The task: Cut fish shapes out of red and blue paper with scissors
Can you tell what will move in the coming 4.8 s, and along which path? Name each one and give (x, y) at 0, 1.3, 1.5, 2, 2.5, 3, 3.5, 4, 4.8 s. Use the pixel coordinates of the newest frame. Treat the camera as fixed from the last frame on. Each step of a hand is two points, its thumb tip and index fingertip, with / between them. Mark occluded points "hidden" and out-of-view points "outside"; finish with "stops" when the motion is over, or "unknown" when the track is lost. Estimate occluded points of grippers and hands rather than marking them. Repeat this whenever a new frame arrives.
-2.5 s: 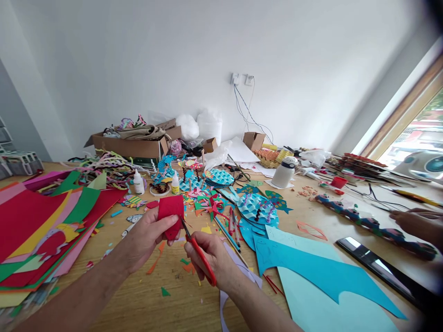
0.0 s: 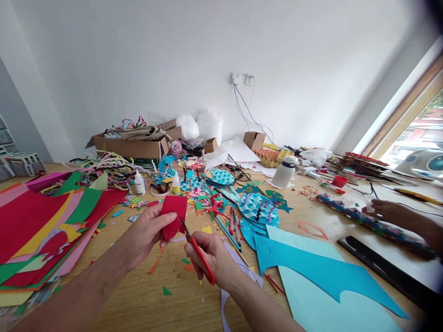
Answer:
small red paper piece: (174, 213) (175, 215) (177, 216) (179, 218) (178, 219) (179, 218) (183, 221) stops
left hand: (180, 214)/(175, 220) (182, 213)/(177, 220) (182, 214)/(177, 219) (184, 217)/(182, 219) (184, 217)/(182, 221) (183, 215)/(183, 212) (186, 217)/(183, 213) (187, 218)/(183, 218) (187, 219)/(183, 218)
right hand: (177, 246)/(193, 259) (177, 246)/(194, 258) (178, 245)/(191, 260) (181, 240)/(189, 259) (180, 241)/(190, 258) (180, 242)/(187, 259) (189, 239)/(185, 256) stops

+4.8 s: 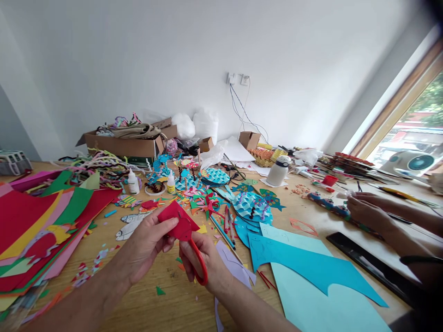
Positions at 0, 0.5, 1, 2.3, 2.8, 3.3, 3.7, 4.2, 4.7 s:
red-handled scissors: (194, 250) (193, 250) (193, 250) (193, 251) (194, 251) (194, 250) (193, 248) (194, 244) (199, 237)
small red paper piece: (179, 220) (175, 222) (175, 223) (177, 226) (178, 226) (179, 228) (179, 230) (179, 232) (170, 228)
left hand: (181, 218)/(177, 217) (179, 216)/(176, 218) (180, 216)/(177, 217) (182, 217)/(177, 222) (181, 216)/(178, 219) (183, 217)/(181, 220) (183, 219)/(181, 224) (184, 223)/(183, 226) (178, 217)/(175, 217)
right hand: (181, 239)/(177, 255) (180, 241)/(179, 259) (179, 241)/(179, 258) (179, 239)/(177, 257) (178, 239)/(179, 257) (178, 238)/(171, 256) (177, 237)/(176, 256) (179, 238)/(178, 253) (190, 229)/(189, 250)

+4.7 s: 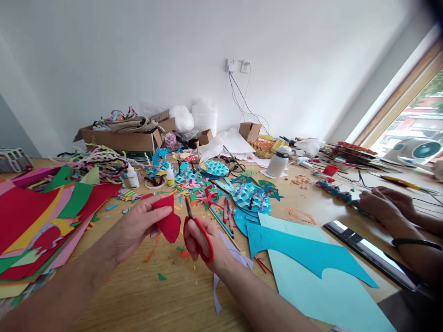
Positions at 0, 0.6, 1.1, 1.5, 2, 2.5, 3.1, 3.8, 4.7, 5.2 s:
red-handled scissors: (197, 227) (200, 215) (208, 210) (204, 213) (214, 207) (208, 211) (195, 229) (187, 235) stops
small red paper piece: (168, 219) (174, 247) (178, 221) (177, 221) (184, 208) (177, 211) (157, 193) (164, 199) stops
left hand: (176, 208)/(173, 208) (184, 237)/(176, 242) (177, 206)/(179, 212) (184, 212)/(179, 221) (166, 201)/(181, 211) (186, 214)/(184, 223) (172, 197)/(169, 202) (178, 204)/(178, 204) (179, 204)/(178, 206) (178, 204)/(178, 208)
right hand: (187, 219)/(187, 240) (184, 229)/(191, 221) (192, 216)/(198, 214) (187, 221)/(196, 216) (198, 209)/(204, 209) (191, 215)/(198, 214) (183, 223)/(188, 236) (172, 227)/(183, 243) stops

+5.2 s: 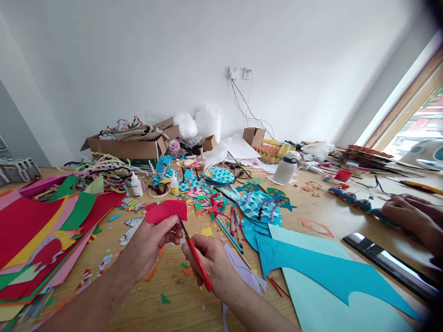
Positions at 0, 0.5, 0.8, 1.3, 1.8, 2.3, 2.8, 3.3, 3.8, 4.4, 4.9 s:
small red paper piece: (167, 211) (167, 212) (167, 212) (167, 212) (167, 213) (170, 217) (171, 222) (172, 225) (170, 221) (175, 228) (175, 229)
left hand: (182, 217)/(182, 222) (181, 218)/(181, 224) (180, 218)/(180, 224) (178, 218)/(178, 227) (178, 218)/(179, 227) (176, 215)/(175, 215) (179, 216)/(182, 216) (182, 218)/(185, 216) (179, 213)/(178, 217) (186, 219)/(188, 216) (185, 219)/(187, 216)

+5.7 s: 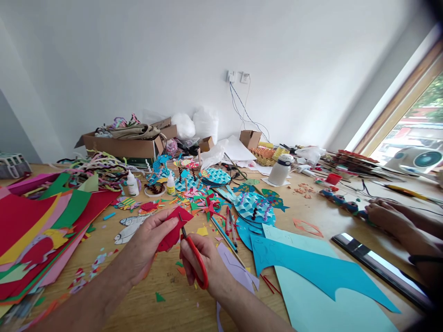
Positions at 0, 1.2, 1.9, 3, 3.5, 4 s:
red-handled scissors: (191, 249) (196, 246) (213, 221) (187, 250) stops
small red paper piece: (172, 230) (171, 236) (181, 227) (161, 202) (167, 206) (165, 207)
left hand: (183, 217)/(188, 217) (187, 225)/(185, 232) (172, 209)/(180, 217) (171, 207)/(171, 210) (176, 213)/(175, 218) (175, 213)/(174, 218)
right hand: (179, 239)/(182, 260) (184, 236)/(187, 256) (196, 227)/(202, 223) (175, 248)/(182, 261) stops

